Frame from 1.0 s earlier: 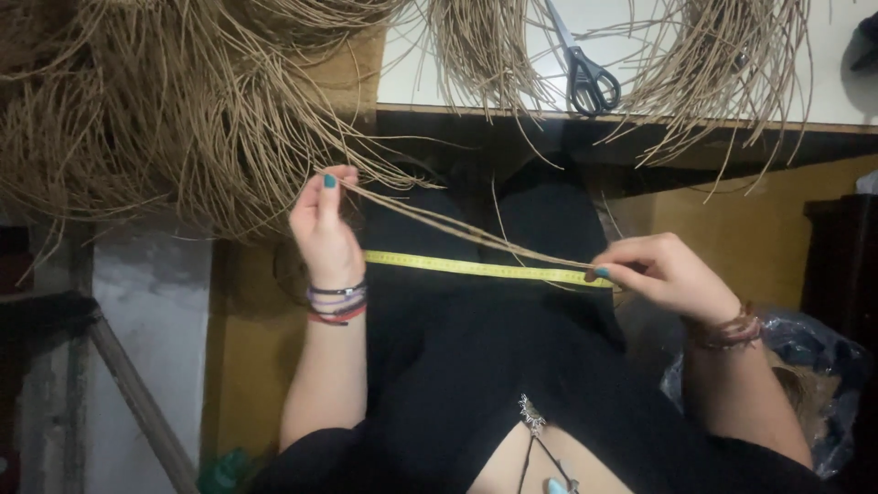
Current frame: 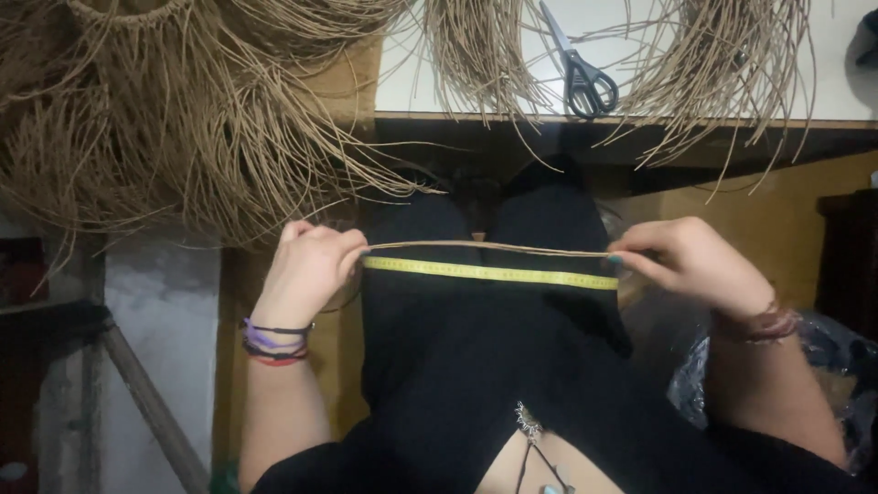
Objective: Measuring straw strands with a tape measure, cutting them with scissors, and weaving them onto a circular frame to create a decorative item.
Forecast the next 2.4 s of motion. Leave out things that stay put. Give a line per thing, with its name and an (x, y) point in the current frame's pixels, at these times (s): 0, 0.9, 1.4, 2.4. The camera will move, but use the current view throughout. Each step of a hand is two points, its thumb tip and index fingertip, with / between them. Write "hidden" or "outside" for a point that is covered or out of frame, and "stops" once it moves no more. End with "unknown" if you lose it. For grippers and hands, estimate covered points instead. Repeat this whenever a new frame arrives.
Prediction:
small bunch of straw strands: (473, 244) (479, 249) (438, 239) (505, 194)
left hand: (355, 249)/(357, 260) (440, 252)/(456, 245) (529, 256)/(533, 240) (488, 198)/(495, 212)
right hand: (615, 263)/(609, 259) (602, 242)/(597, 249) (542, 248)/(545, 249) (589, 90)/(605, 80)

